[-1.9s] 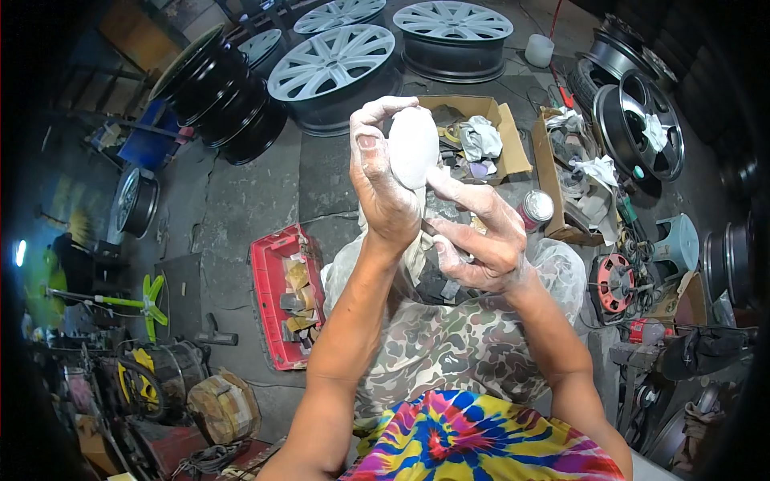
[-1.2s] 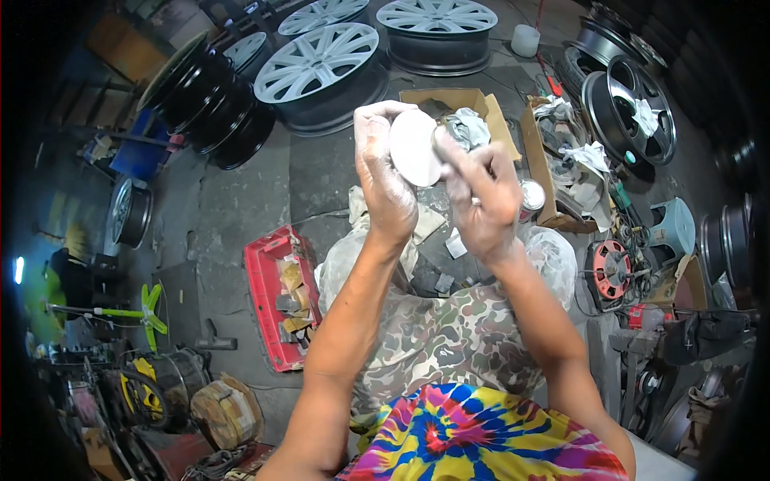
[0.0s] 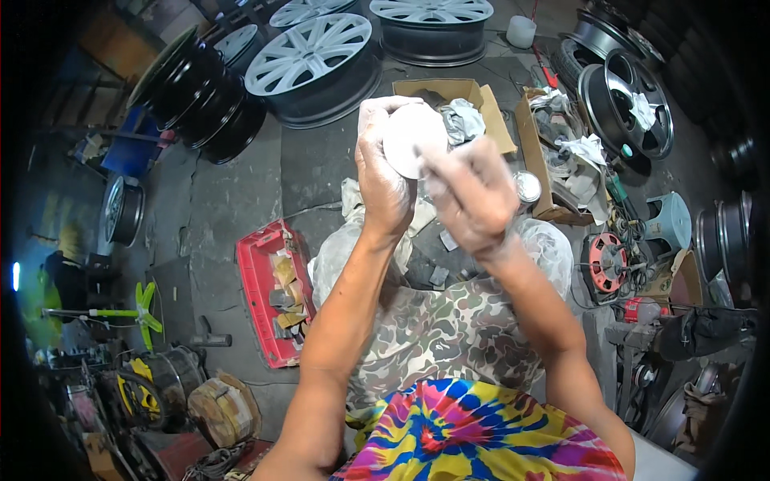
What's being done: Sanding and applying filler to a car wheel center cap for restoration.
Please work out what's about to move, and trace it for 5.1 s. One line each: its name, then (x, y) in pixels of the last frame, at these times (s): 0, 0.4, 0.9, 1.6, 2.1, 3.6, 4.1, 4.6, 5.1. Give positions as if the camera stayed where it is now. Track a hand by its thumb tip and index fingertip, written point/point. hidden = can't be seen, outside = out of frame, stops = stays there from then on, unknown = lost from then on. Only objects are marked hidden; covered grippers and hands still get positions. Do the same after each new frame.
round white wheel center cap: (415, 141) (413, 142) (410, 140) (427, 128) (429, 141) (434, 139) (429, 146) (434, 133) (443, 145)
small folded gray sandpaper: (422, 160) (411, 184) (429, 132) (401, 142) (410, 175) (417, 163) (412, 189) (405, 153) (425, 185)
left hand: (376, 113)/(411, 103) (384, 118)/(411, 110) (373, 111)/(410, 102) (387, 120)/(422, 116) (398, 122)/(423, 109) (391, 115)/(429, 112) (392, 120)/(431, 116) (402, 119)/(440, 111) (407, 118)/(445, 117)
right hand: (435, 182)/(426, 148) (429, 181)/(419, 148) (433, 154)/(433, 117) (411, 172)/(405, 134) (413, 183)/(408, 145) (425, 176)/(416, 145) (423, 197)/(413, 163) (419, 181)/(411, 148) (434, 200)/(428, 162)

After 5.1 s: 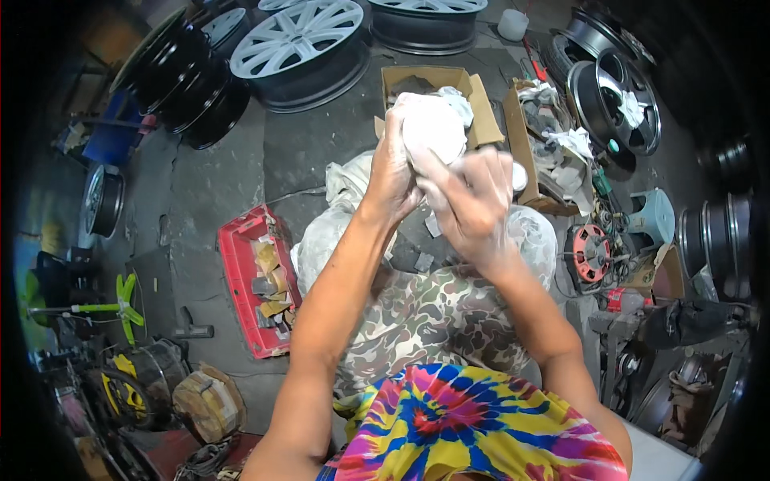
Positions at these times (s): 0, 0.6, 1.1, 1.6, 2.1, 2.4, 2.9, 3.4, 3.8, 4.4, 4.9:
small folded gray sandpaper: (416, 168) (427, 174) (410, 148) (416, 157) (419, 172) (424, 152) (410, 147) (415, 132) (436, 105) (448, 105) (425, 163)
left hand: (398, 102)/(436, 103) (398, 99)/(431, 100) (399, 102)/(436, 106) (405, 108)/(438, 109) (403, 105)/(434, 106) (403, 104)/(430, 105) (397, 106)/(422, 104) stops
right hand: (425, 184)/(420, 145) (431, 176)/(427, 145) (425, 167)/(418, 136) (423, 178)/(419, 142) (427, 175)/(423, 143) (431, 159)/(428, 127) (422, 151)/(420, 120) (427, 137)/(425, 116) (431, 132)/(430, 103) (446, 136)/(443, 110) (438, 159)/(433, 131)

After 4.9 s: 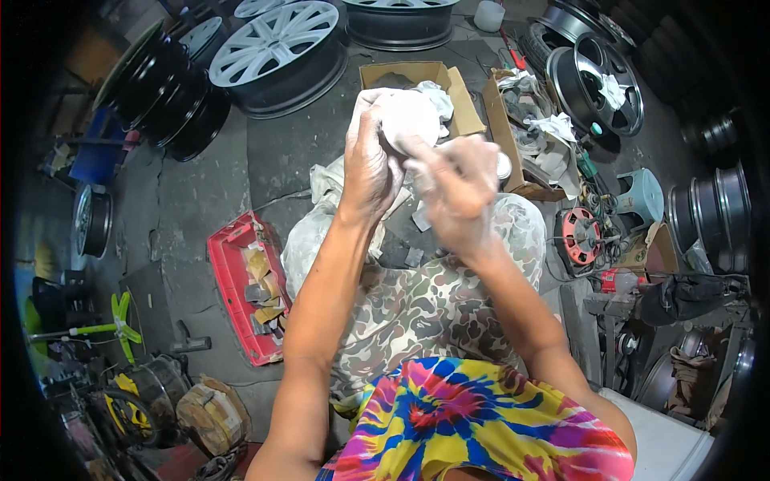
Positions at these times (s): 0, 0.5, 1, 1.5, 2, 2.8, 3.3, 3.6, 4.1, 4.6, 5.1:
round white wheel center cap: (410, 123) (399, 124) (381, 115) (382, 112) (385, 119) (399, 123) stops
small folded gray sandpaper: (408, 154) (416, 114) (393, 97) (394, 123) (374, 147) (391, 119) (388, 150) (391, 155) (385, 155) (404, 126) (410, 109)
left hand: (385, 100)/(400, 95) (366, 100)/(389, 89) (345, 98)/(369, 85) (346, 99)/(372, 87) (347, 100)/(372, 89) (368, 102)/(387, 96) (374, 106)/(392, 100) (372, 105)/(393, 102) (374, 105)/(389, 99) (362, 105)/(384, 96) (362, 101)/(384, 94)
right hand: (421, 149)/(414, 121) (419, 129)/(415, 101) (392, 129)/(384, 104) (399, 136)/(389, 114) (395, 139)/(387, 115) (400, 137)/(390, 110) (397, 164)/(388, 130) (406, 170)/(391, 135) (402, 155)/(395, 128) (408, 139)/(404, 112) (408, 134)/(402, 109)

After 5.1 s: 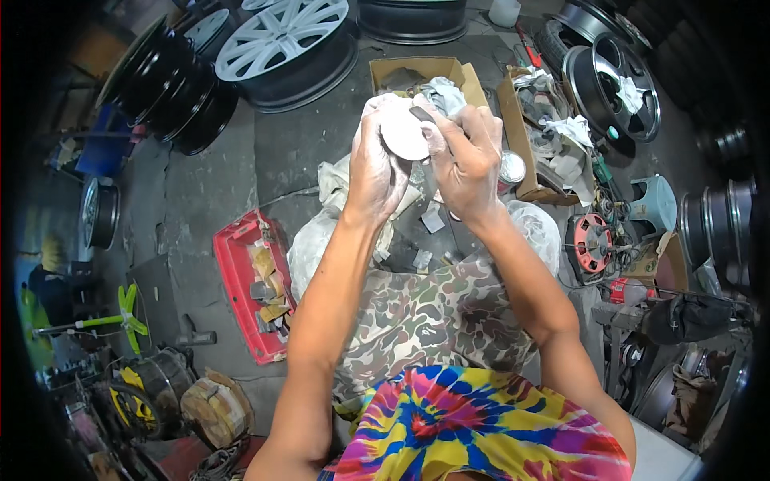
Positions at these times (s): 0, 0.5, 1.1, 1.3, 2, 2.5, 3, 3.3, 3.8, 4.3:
round white wheel center cap: (407, 129) (411, 125) (403, 125) (402, 124) (392, 122) (464, 101) (517, 153) (545, 186) (542, 176) (517, 155)
small folded gray sandpaper: (421, 115) (408, 121) (421, 107) (427, 124) (481, 104) (483, 119) (575, 119) (579, 129) (569, 158) (547, 143)
left hand: (371, 105)/(394, 97) (374, 104)/(400, 97) (375, 107)/(394, 97) (367, 102)/(391, 90) (362, 98)/(396, 91) (436, 96)/(439, 73) (486, 133)/(490, 114) (519, 170)/(517, 144) (510, 165)/(504, 142) (538, 175)/(507, 126)
right hand: (419, 141)/(413, 115) (409, 145)/(399, 118) (421, 139)/(413, 113) (428, 145)/(421, 120) (476, 115)/(473, 115) (477, 139)/(465, 126) (559, 132)/(554, 118) (553, 154)/(556, 126) (576, 173)/(555, 141) (547, 162)/(525, 138)

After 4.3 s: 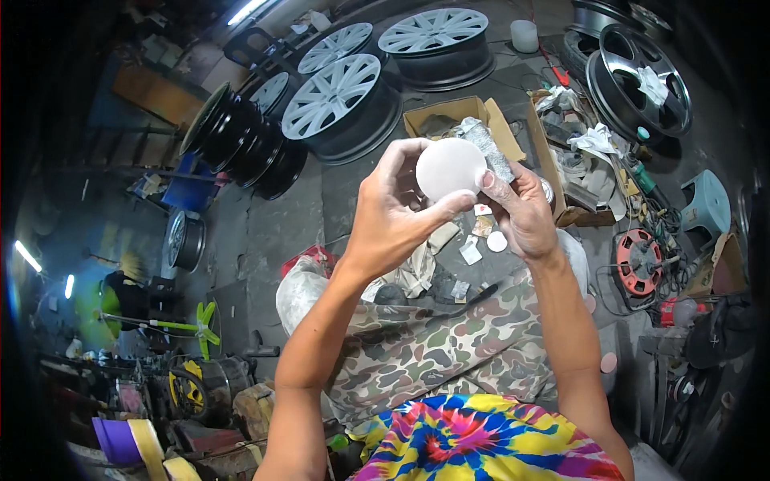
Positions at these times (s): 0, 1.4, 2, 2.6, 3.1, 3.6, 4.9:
round white wheel center cap: (451, 172) (408, 80) (361, 64) (388, 117) (364, 117) (377, 122) (378, 128)
small folded gray sandpaper: (488, 153) (446, 31) (389, 0) (425, 163) (404, 189) (414, 178) (414, 174)
left hand: (462, 184)/(437, 149) (349, 81)/(390, 70) (309, 89)/(334, 76) (356, 126)/(371, 114) (333, 122)/(351, 111) (349, 134)/(364, 114) (349, 141)/(361, 112)
right hand: (487, 171)/(469, 154) (449, 62)/(435, 58) (395, 18)/(395, 20) (428, 169)/(420, 156) (419, 200)/(420, 192) (421, 182)/(421, 170) (411, 182)/(419, 169)

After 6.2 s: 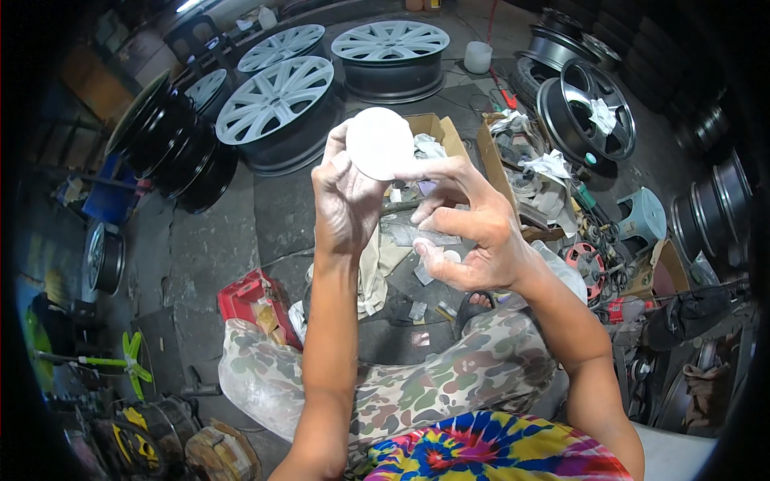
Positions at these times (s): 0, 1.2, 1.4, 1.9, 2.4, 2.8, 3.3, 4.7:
round white wheel center cap: (379, 143) (402, 168) (398, 169) (404, 176) (400, 179) (386, 176) (347, 154) (362, 166)
small folded gray sandpaper: (431, 237) (451, 211) (467, 214) (462, 205) (449, 237) (450, 235) (452, 206) (429, 207)
left hand: (342, 153)/(365, 116) (358, 134)/(423, 134) (368, 136)/(428, 146) (378, 141)/(431, 159) (369, 137)/(431, 158) (357, 132)/(421, 153) (287, 132)/(352, 108) (345, 154)/(371, 143)
right hand: (431, 242)/(433, 223) (448, 214)/(434, 191) (452, 209)/(441, 189) (454, 201)/(433, 168) (443, 236)/(409, 198) (446, 236)/(416, 201) (445, 209)/(445, 194) (432, 217)/(445, 205)

